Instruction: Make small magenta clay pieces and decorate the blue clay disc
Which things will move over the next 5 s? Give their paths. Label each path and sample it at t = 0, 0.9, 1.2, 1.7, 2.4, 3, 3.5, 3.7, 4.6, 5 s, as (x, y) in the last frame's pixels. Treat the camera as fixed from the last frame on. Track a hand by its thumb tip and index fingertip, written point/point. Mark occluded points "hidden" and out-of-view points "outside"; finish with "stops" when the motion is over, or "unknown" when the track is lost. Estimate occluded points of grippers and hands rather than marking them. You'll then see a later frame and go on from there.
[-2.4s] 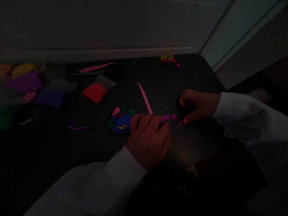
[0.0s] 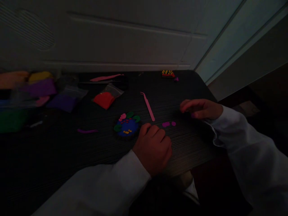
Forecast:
pink curved-tip tweezers: (148, 106) (148, 106) (148, 106) (148, 106) (148, 106) (148, 106) (148, 106) (148, 106) (164, 98) (195, 97)
tiny magenta clay ball: (193, 115) hidden hidden hidden (173, 117) (173, 118) (173, 119) hidden hidden hidden
left hand: (171, 145)/(167, 145) (170, 144)/(170, 143) (170, 144)/(170, 143) (170, 134)/(170, 131) (171, 122)/(170, 118) (171, 123)/(171, 119) (170, 123)/(171, 121) (173, 128)/(174, 124) (173, 148)/(176, 147) (172, 144)/(176, 145)
right hand: (194, 117)/(185, 111) (182, 111)/(180, 110) (181, 110)/(180, 110) (180, 109)/(176, 109) (178, 119)/(174, 117) (178, 118)/(174, 118) (178, 120)/(174, 119) (178, 116)/(173, 113) (169, 98)/(164, 97) (192, 103)/(191, 96)

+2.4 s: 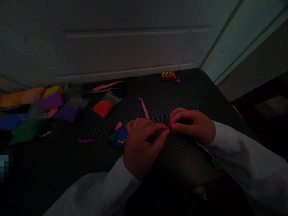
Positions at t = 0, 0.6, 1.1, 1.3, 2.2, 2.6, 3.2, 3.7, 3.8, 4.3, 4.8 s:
pink curved-tip tweezers: (146, 112) (146, 112) (146, 112) (146, 112) (164, 103) (197, 101) (211, 129) (207, 148) (204, 150) (200, 151) (199, 154)
left hand: (166, 133)/(166, 128) (166, 134)/(167, 129) (165, 134)/(167, 130) (169, 140)/(171, 135) (168, 163)/(173, 162) (168, 159)/(173, 159) (168, 157)/(173, 156) stops
right hand: (174, 129)/(171, 127) (175, 129)/(171, 127) (174, 130)/(170, 129) (176, 125)/(171, 121) (168, 103)/(163, 102) (192, 109)/(193, 101) (199, 126)/(199, 120) (197, 150)/(190, 144) (196, 152)/(187, 147) (193, 152)/(183, 146) (194, 154)/(182, 148)

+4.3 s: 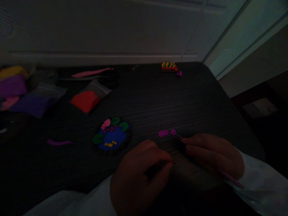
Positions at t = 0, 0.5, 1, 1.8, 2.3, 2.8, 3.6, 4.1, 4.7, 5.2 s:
pink curved-tip tweezers: (207, 160) (205, 163) (206, 159) (205, 158) (207, 160) (221, 136) (216, 139) (208, 154) (207, 156) (208, 165)
left hand: (168, 165)/(174, 164) (168, 166)/(173, 164) (168, 166)/(173, 164) (168, 166)/(173, 164) (167, 162)/(172, 161) (167, 154)/(173, 145) (171, 152)/(170, 133) (170, 152)/(170, 134) (169, 154)/(170, 139) (170, 154)/(169, 134)
right hand: (197, 159)/(186, 152) (197, 161)/(185, 155) (198, 158)/(187, 150) (197, 157)/(187, 150) (199, 159)/(188, 151) (203, 139)/(199, 131) (197, 144)/(194, 135) (195, 154)/(187, 148) (195, 157)/(186, 149) (192, 158)/(183, 154)

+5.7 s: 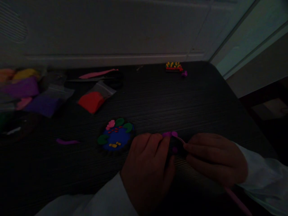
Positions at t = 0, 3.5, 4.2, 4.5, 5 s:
pink curved-tip tweezers: (214, 173) (199, 139) (216, 138) (213, 141) (208, 138)
left hand: (172, 157)/(173, 139) (172, 154)/(173, 135) (175, 165)/(178, 158) (177, 165)/(178, 154) (176, 165)/(178, 153)
right hand: (198, 166)/(190, 164) (205, 149)/(198, 149) (201, 144)/(201, 129) (199, 148)/(194, 140) (196, 148)/(191, 139)

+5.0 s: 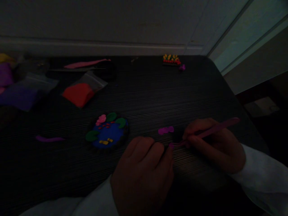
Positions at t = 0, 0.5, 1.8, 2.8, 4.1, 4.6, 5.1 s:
pink curved-tip tweezers: (206, 133) (204, 132) (208, 110) (218, 101) (225, 108) (230, 100) (215, 104)
tiny magenta clay ball: (171, 146) (171, 147) (176, 128) (175, 125) stops
left hand: (172, 161)/(174, 149) (172, 162)/(174, 151) (172, 157)/(175, 137) (169, 157)/(172, 144) (169, 156)/(172, 140) (167, 156)/(170, 144) (170, 162)/(172, 150)
right hand: (193, 144)/(188, 135) (192, 142)/(187, 133) (200, 114)/(196, 106) (213, 100)/(208, 100) (211, 110)/(208, 105) (224, 94)/(214, 99) (213, 98)/(201, 102)

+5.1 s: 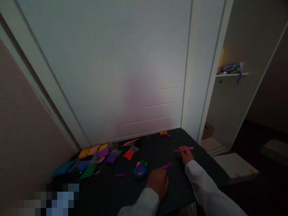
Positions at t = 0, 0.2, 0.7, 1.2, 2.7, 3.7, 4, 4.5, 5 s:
pink curved-tip tweezers: (184, 149) (184, 149) (183, 151) (181, 149) (179, 153) stops
left hand: (166, 176)/(168, 174) (166, 175)/(168, 174) (165, 176)/(168, 175) (166, 176)/(167, 175) (168, 178)/(169, 168) stops
right hand: (180, 147)/(180, 150) (180, 147)/(180, 151) (180, 148)/(179, 151) (178, 148)/(177, 150) (175, 157)/(175, 156) stops

